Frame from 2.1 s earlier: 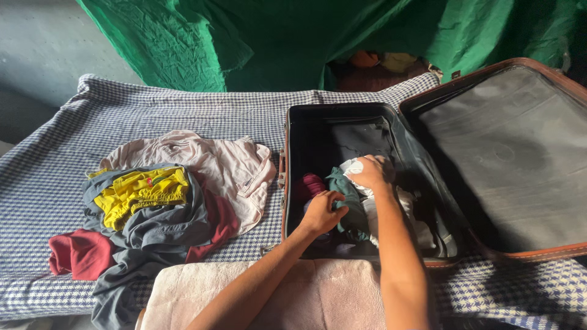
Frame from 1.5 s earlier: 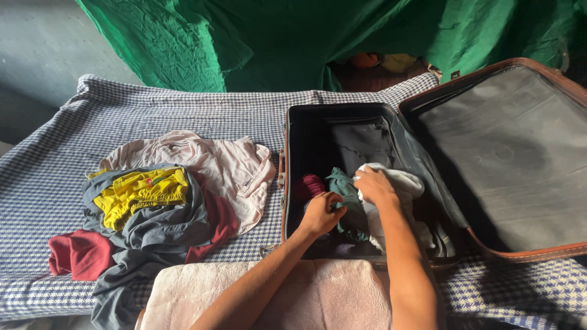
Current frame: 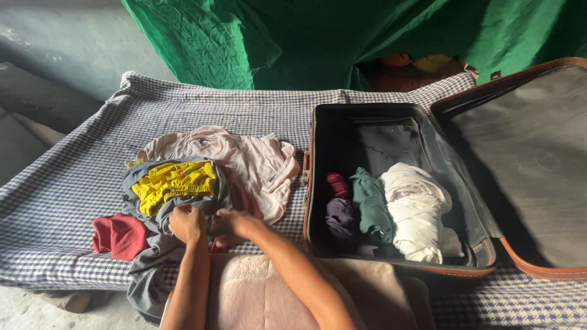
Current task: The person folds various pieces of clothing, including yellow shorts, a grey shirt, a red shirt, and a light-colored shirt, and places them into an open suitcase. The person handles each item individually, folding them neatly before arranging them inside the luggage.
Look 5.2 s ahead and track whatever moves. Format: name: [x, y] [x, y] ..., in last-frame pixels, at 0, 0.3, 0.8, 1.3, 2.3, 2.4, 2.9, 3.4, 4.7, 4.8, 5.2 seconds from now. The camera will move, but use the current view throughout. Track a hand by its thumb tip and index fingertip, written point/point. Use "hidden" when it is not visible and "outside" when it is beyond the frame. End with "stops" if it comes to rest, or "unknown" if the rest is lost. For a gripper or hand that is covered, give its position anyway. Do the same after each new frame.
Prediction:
yellow shorts: [174, 183] [173, 185] [177, 177] [221, 184] [253, 173] [250, 170] [253, 179] [260, 184] [263, 193] [265, 196] [261, 182]
left hand: [194, 208]/[188, 206] [212, 188]/[198, 186] [218, 185]/[206, 169] [244, 190]/[227, 169] [216, 129]/[202, 143] [213, 126]/[197, 140] [242, 144]/[239, 144] [260, 167]/[249, 134] [227, 141]/[241, 139] [230, 139]/[241, 142] [246, 159]/[242, 133]
right hand: [218, 241]/[217, 227] [226, 254]/[218, 232] [246, 194]/[245, 165] [252, 178]/[253, 170] [283, 127]/[293, 124] [280, 127]/[291, 123] [264, 142]/[267, 139] [259, 140]/[263, 132] [292, 145]/[275, 141] [292, 144]/[276, 143] [274, 166]/[271, 150]

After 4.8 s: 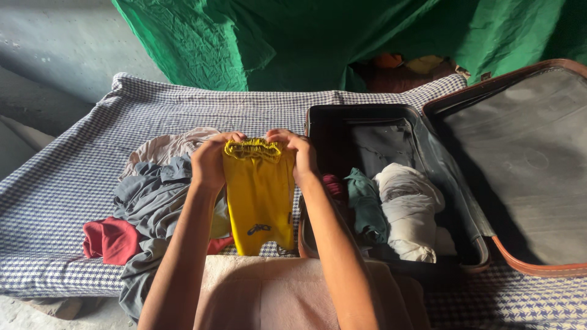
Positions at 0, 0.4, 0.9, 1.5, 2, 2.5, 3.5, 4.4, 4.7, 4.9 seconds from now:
yellow shorts: [259, 192] [254, 179] [258, 180] [253, 190] [250, 185] [253, 176] [257, 188] [253, 196] [252, 190] [257, 191]
left hand: [224, 138]/[236, 140] [241, 157]/[236, 131] [236, 160]/[239, 138] [234, 158]/[234, 142] [216, 157]/[229, 152] [235, 164]/[239, 151] [235, 173]/[238, 163] [235, 183]/[237, 171] [236, 180]/[231, 164] [239, 182]/[234, 170]
right hand: [286, 141]/[271, 141] [269, 163]/[266, 147] [273, 160]/[267, 151] [266, 158]/[262, 140] [271, 165]/[266, 150] [272, 162]/[275, 139] [273, 168]/[273, 159] [276, 176]/[271, 164] [274, 165]/[265, 165] [279, 153]/[268, 158]

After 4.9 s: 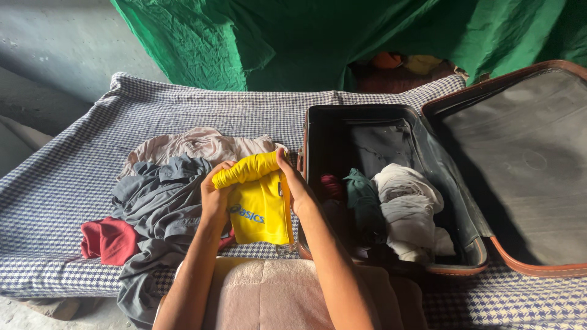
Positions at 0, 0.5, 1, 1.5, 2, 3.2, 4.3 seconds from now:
yellow shorts: [256, 191] [262, 185] [259, 183] [260, 181] [257, 181] [266, 174] [341, 146]
left hand: [238, 181]/[233, 169] [231, 177]/[247, 168] [234, 176]/[244, 168] [244, 183]/[241, 167] [218, 167]/[242, 170] [254, 185]/[247, 165] [324, 152]/[321, 144]
right hand: [278, 152]/[267, 158] [287, 162]/[281, 159] [283, 168]/[277, 164] [276, 168]/[271, 160] [277, 181]/[276, 161] [282, 181]/[289, 156] [355, 151]/[369, 134]

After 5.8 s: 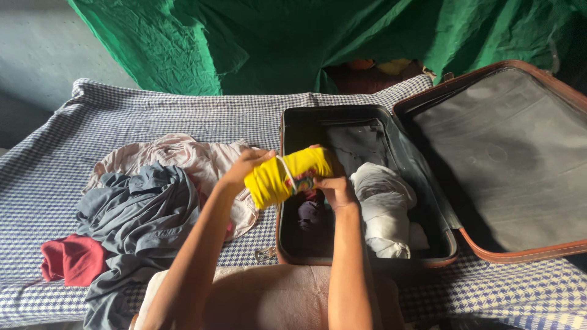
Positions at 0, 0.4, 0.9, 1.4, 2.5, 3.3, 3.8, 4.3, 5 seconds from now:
yellow shorts: [289, 175] [298, 152] [304, 154] [312, 163] [316, 167] [320, 164] stops
grey shirt: [142, 226] [142, 226] [142, 226] [142, 226] [142, 226] [141, 228] [150, 230] [191, 206] [224, 200]
left hand: [274, 154]/[279, 160] [283, 168]/[283, 165] [283, 157]/[288, 161] [291, 160]/[304, 172] [280, 174]/[285, 169] [195, 219]/[171, 219] [199, 215]/[187, 211] [227, 213]/[211, 185] [187, 196]/[198, 191]
right hand: [315, 182]/[313, 149] [316, 167]/[327, 141] [312, 173]/[329, 147] [318, 173]/[327, 151] [319, 156]/[337, 142] [202, 223]/[200, 215] [196, 231]/[194, 208] [253, 173]/[256, 162] [259, 170]/[261, 168]

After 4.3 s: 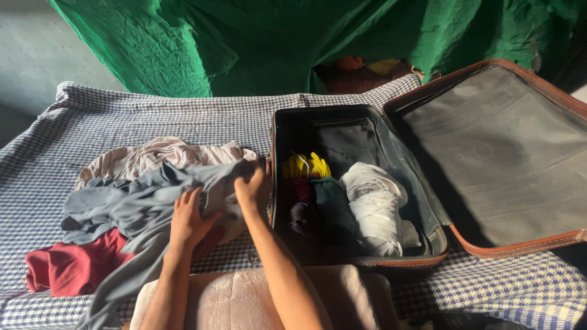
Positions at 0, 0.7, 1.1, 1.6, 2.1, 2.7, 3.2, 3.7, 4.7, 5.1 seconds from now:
grey shirt: [179, 209] [213, 202] [212, 212] [214, 210] [208, 217] [204, 211] [207, 186] [221, 139] [222, 155] [211, 192]
left hand: [218, 214]/[200, 187] [176, 199]/[188, 193] [150, 205]/[157, 209] [175, 195]/[170, 189] [172, 198]/[172, 189] [147, 208]/[139, 188] [141, 167]/[132, 185] [147, 93]/[184, 90] [186, 137]/[185, 151] [136, 149]/[137, 158]
right hand: [244, 173]/[246, 163] [249, 170]/[252, 168] [269, 182]/[259, 165] [253, 179]/[248, 166] [224, 219]/[225, 186] [254, 192]/[244, 191] [288, 128]/[280, 125] [294, 112]/[299, 114] [268, 124]/[268, 118] [281, 126]/[282, 127]

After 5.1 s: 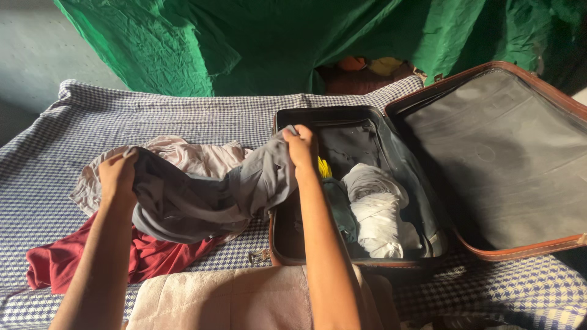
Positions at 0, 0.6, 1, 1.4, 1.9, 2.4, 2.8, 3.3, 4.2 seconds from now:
grey shirt: [213, 194] [220, 212] [223, 212] [222, 217] [212, 221] [209, 221] [205, 221] [191, 212] [199, 192]
left hand: [137, 150]/[139, 159] [209, 184]/[209, 174] [208, 193]/[216, 188] [201, 201]/[201, 194] [167, 200]/[171, 206] [138, 200]/[143, 205] [110, 207]/[115, 208] [95, 223]/[83, 212] [109, 175]/[104, 172]
right hand: [283, 128]/[285, 128] [229, 181]/[225, 170] [229, 187]/[237, 184] [232, 201]/[241, 199] [258, 202]/[266, 207] [270, 205]/[273, 201] [265, 196]/[267, 200] [281, 171]/[283, 166] [264, 140]/[270, 143]

